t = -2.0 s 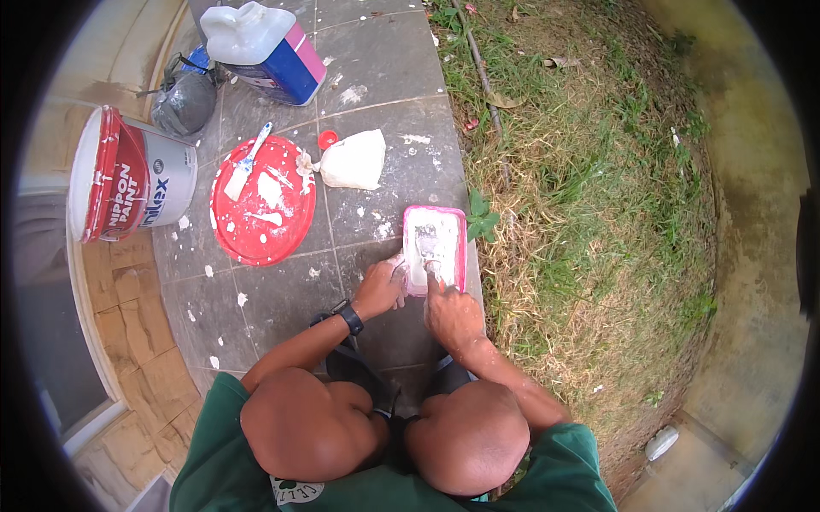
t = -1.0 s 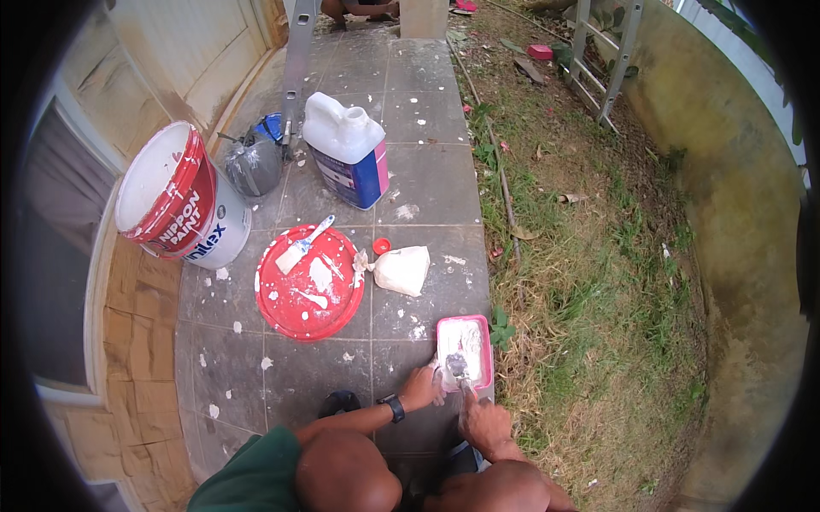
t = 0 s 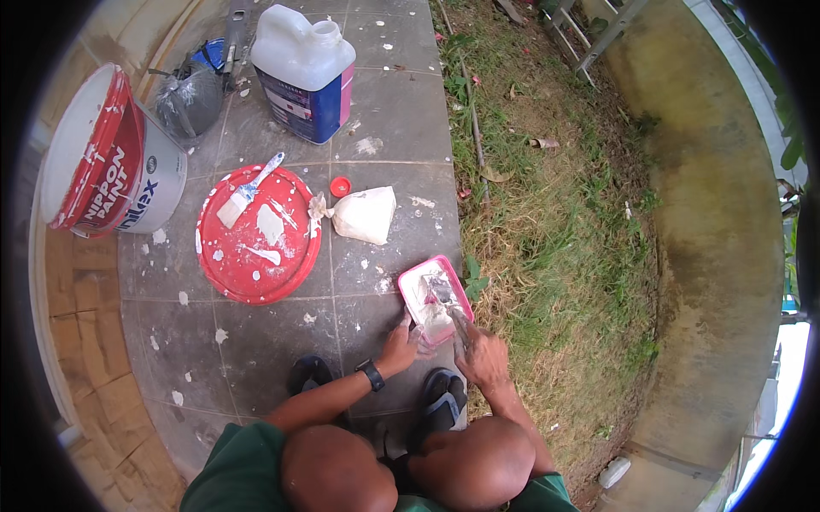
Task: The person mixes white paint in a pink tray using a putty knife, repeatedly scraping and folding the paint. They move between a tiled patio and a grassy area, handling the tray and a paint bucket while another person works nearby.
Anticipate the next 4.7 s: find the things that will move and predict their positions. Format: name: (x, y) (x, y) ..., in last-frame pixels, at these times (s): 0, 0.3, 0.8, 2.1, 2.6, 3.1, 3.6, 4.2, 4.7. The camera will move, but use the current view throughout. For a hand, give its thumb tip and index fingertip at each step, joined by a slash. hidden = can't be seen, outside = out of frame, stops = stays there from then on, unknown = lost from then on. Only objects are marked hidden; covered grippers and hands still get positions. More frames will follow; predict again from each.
pink paint tray: (436, 298) (435, 300) (435, 299) (427, 308) (422, 313) (427, 310) (431, 334) (434, 328) (433, 347)
putty knife: (452, 308) (449, 307) (447, 310) (428, 325) (428, 322) (434, 333) (444, 340) (440, 336) (440, 380)
left hand: (421, 332)/(410, 307) (419, 329)/(395, 293) (415, 330)/(395, 297) (379, 285)/(379, 292) (380, 289)/(373, 288) (383, 296)/(380, 301) (398, 306)/(395, 303) (402, 315)/(401, 306) (404, 326)/(402, 323)
right hand: (457, 343)/(456, 315) (456, 339)/(454, 311) (454, 339)/(452, 313) (437, 354)/(434, 330) (434, 357)/(434, 331) (442, 367)/(441, 343) (455, 366)/(450, 341) (455, 367)/(453, 341) (448, 388)/(445, 364)

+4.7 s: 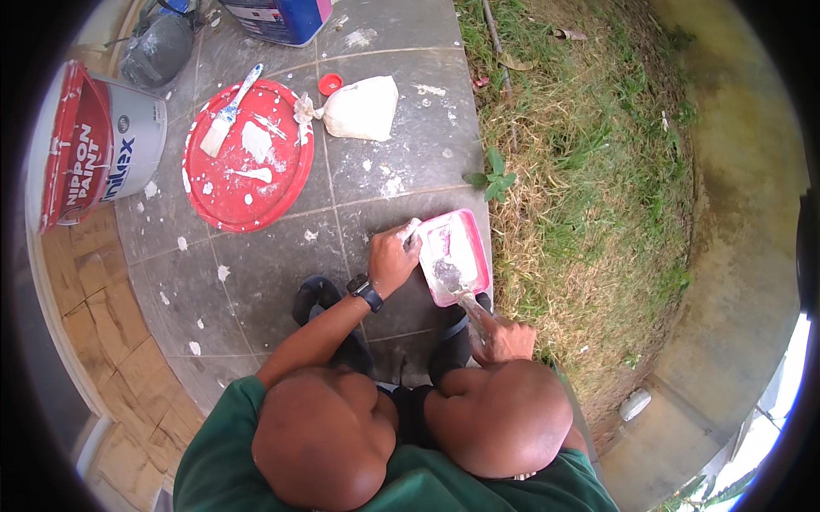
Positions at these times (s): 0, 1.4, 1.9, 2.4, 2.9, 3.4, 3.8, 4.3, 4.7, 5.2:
pink paint tray: (452, 257) (453, 261) (439, 251) (450, 230) (466, 233) (456, 213) (439, 193) (434, 187) (433, 185) (432, 180)
putty knife: (463, 296) (458, 277) (455, 272) (479, 251) (459, 246) (469, 245) (453, 203) (433, 212) (435, 217) (446, 182)
left hand: (419, 235)/(417, 231) (418, 241)/(413, 240) (399, 237)/(397, 235) (402, 263)/(393, 255) (435, 247)/(432, 242) (423, 215)/(420, 210) (402, 203)/(399, 190) (405, 198)/(402, 187) stops
right hand: (472, 306)/(468, 277) (473, 316)/(465, 285) (473, 304)/(467, 276) (479, 293)/(481, 264) (472, 288)/(471, 253) (476, 276)/(474, 243) (459, 246)/(458, 213) (457, 251)/(450, 215) (458, 246)/(449, 215) (464, 222)/(458, 192)

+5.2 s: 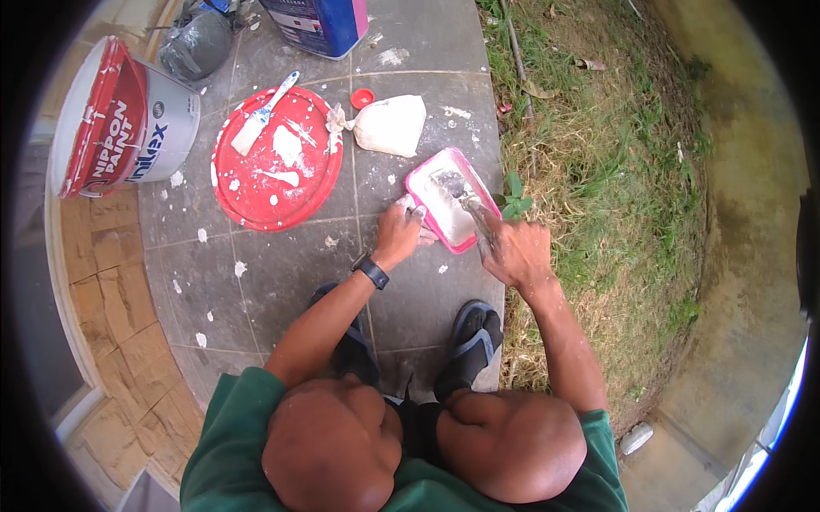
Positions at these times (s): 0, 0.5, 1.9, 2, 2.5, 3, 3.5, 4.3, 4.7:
pink paint tray: (452, 198) (453, 196) (452, 197) (452, 197) (459, 210) (463, 215) (476, 223) (477, 225) (481, 229)
putty knife: (466, 201) (451, 221) (474, 219) (469, 240) (476, 240) (463, 240) (503, 233) (477, 260) (491, 253)
left hand: (422, 210)/(424, 202) (425, 208)/(425, 200) (425, 208)/(425, 202) (425, 208)/(425, 203) (444, 238)/(453, 244) (423, 226)/(419, 240) (466, 266)/(478, 271) (447, 245)/(449, 249) (463, 259)/(468, 257)
right hand: (481, 241)/(477, 212) (473, 255)/(462, 223) (494, 265)/(485, 232) (485, 277)/(478, 243) (489, 276)/(486, 248) (476, 275)/(477, 245) (494, 283)/(495, 252) (487, 283)/(485, 253) (501, 285)/(499, 252)

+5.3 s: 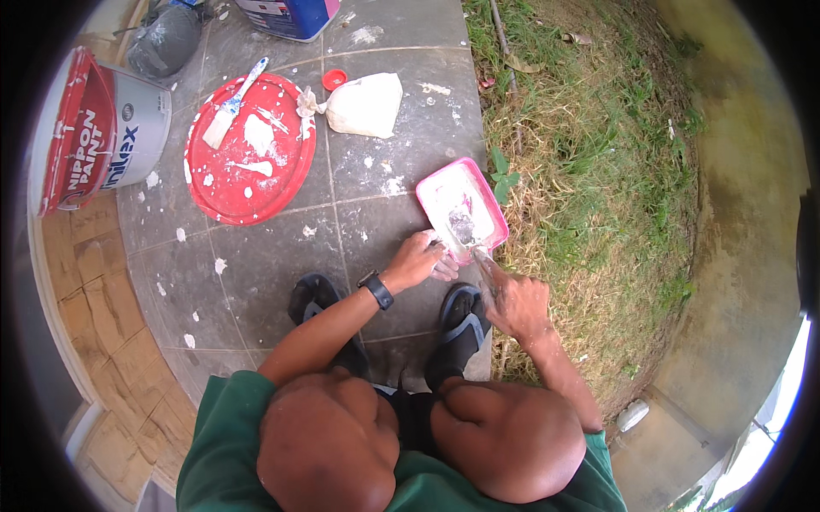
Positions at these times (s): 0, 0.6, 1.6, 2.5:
pink paint tray: (463, 211) (451, 207) (440, 208) (428, 213)
putty knife: (473, 247) (454, 236) (450, 213) (444, 240)
left hand: (442, 247)/(450, 243) (410, 200)/(404, 186) (393, 203)/(385, 205) (391, 182)/(391, 174)
right hand: (490, 281)/(484, 246) (478, 280)/(470, 247) (488, 250)/(482, 221) (470, 272)/(457, 243)

